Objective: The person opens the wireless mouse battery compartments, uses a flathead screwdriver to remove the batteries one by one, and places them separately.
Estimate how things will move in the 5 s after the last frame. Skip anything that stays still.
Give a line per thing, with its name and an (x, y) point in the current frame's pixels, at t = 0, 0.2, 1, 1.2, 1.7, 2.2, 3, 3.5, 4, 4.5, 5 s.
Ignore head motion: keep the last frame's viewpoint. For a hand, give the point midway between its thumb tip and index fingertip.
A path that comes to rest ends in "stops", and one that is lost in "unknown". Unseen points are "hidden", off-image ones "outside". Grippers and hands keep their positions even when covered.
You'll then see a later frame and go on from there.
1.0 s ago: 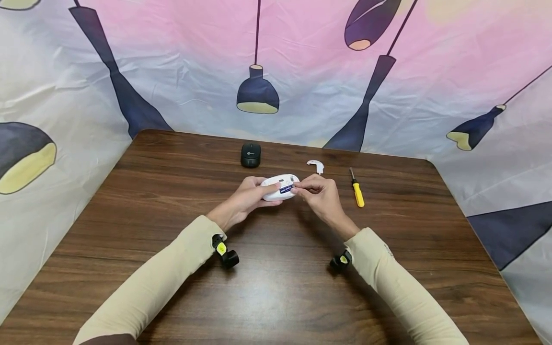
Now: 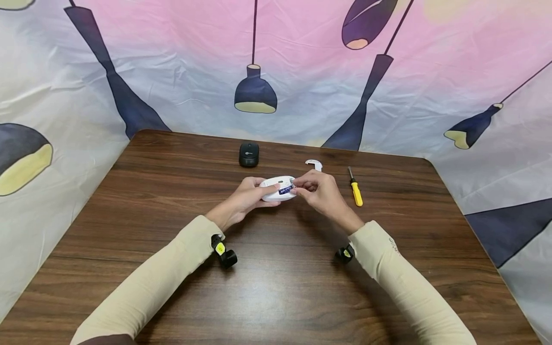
white wireless mouse: (278, 188) (278, 188) (280, 189) (280, 188) (280, 189) (280, 189) (281, 189) (280, 188) (289, 184) (297, 181) (299, 181)
blue battery: (285, 190) (286, 190) (299, 185) (307, 181) (323, 181) (328, 182) (333, 180) stops
left hand: (272, 186) (271, 186) (271, 186) (271, 186) (270, 185) (271, 186) (272, 186) (272, 185) (280, 180) (289, 176) (291, 175)
right hand: (285, 188) (284, 188) (299, 180) (307, 176) (322, 176) (328, 179) (334, 180) (336, 180) (335, 179) stops

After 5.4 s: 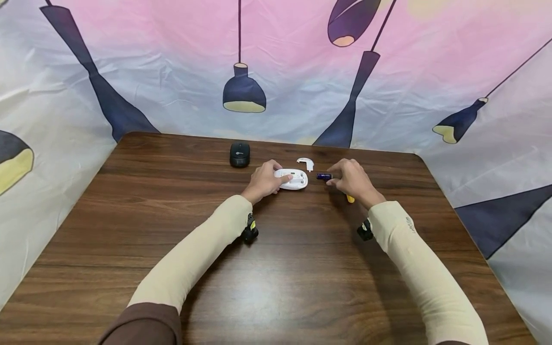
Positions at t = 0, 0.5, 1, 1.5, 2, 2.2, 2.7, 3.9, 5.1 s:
black wireless mouse: (240, 154) (240, 154) (240, 154) (240, 154) (240, 154) (240, 154) (239, 156) (239, 173) (250, 196)
left hand: (280, 173) (277, 173) (264, 180) (236, 181) (223, 166) (223, 161) (225, 157) (227, 176) (237, 202)
right hand: (321, 178) (315, 178) (285, 180) (243, 190) (238, 172) (237, 168) (235, 159) (236, 172) (248, 199)

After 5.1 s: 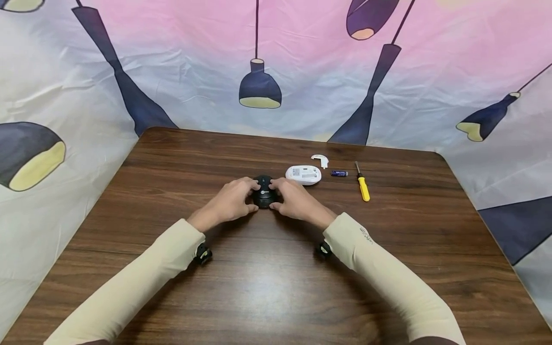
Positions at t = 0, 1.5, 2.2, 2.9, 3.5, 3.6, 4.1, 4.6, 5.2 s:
black wireless mouse: (264, 192) (290, 207) (292, 205) (294, 202) (295, 195) (295, 193) (294, 197) (293, 199) (291, 201)
left hand: (252, 197) (278, 213) (280, 210) (283, 203) (285, 196) (284, 194) (284, 187) (285, 184) (284, 183)
right hand: (262, 195) (288, 207) (290, 207) (291, 203) (292, 196) (291, 194) (292, 186) (290, 188) (288, 190)

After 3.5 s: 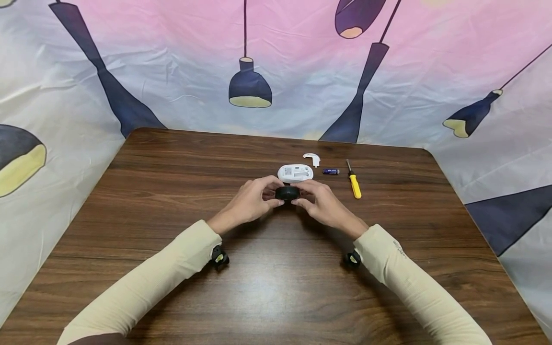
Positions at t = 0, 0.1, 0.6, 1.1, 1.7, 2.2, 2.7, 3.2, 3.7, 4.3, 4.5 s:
black wireless mouse: (287, 195) (287, 193) (286, 196) (285, 199) (283, 200) (284, 202) (284, 202) (284, 204) (283, 206) stops
left hand: (277, 195) (277, 193) (276, 187) (277, 183) (276, 183) (278, 184) (279, 185) (278, 198) (276, 200) stops
right hand: (284, 195) (283, 194) (285, 185) (282, 187) (280, 189) (280, 189) (281, 189) (283, 190) (286, 190) (289, 185) (292, 182)

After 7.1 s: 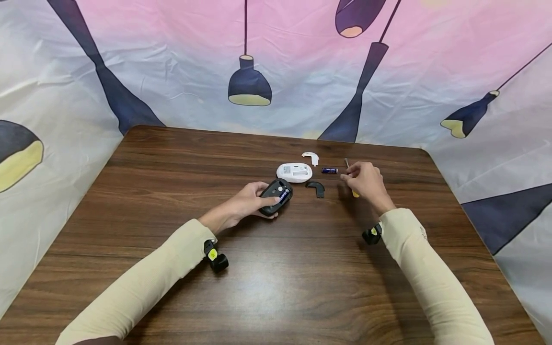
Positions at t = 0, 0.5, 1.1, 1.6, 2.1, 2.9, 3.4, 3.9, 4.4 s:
black wireless mouse: (275, 197) (275, 195) (275, 193) (273, 187) stops
yellow-handled screwdriver: (353, 181) (353, 180) (356, 178) (351, 171) (337, 173) (319, 179) (314, 181) (310, 181) (308, 183)
left hand: (271, 196) (272, 194) (269, 192) (265, 186) stops
right hand: (339, 174) (347, 185) (354, 189) (354, 177) (340, 175) (322, 177) (317, 178) (310, 180) (305, 183)

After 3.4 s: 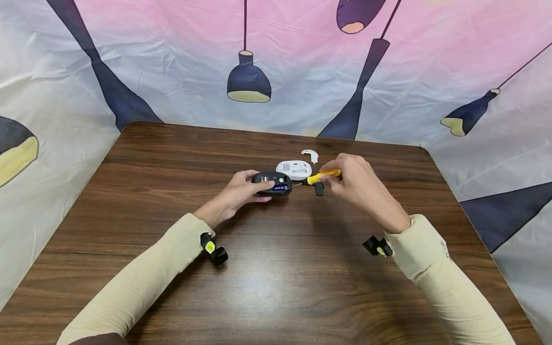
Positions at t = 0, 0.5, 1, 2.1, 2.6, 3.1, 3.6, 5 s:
yellow-handled screwdriver: (315, 179) (310, 180) (308, 182) (320, 183) (322, 187) (322, 190) (322, 191) (348, 175)
right hand: (317, 176) (310, 179) (305, 181) (323, 184) (324, 189) (323, 191) (322, 194) (351, 183)

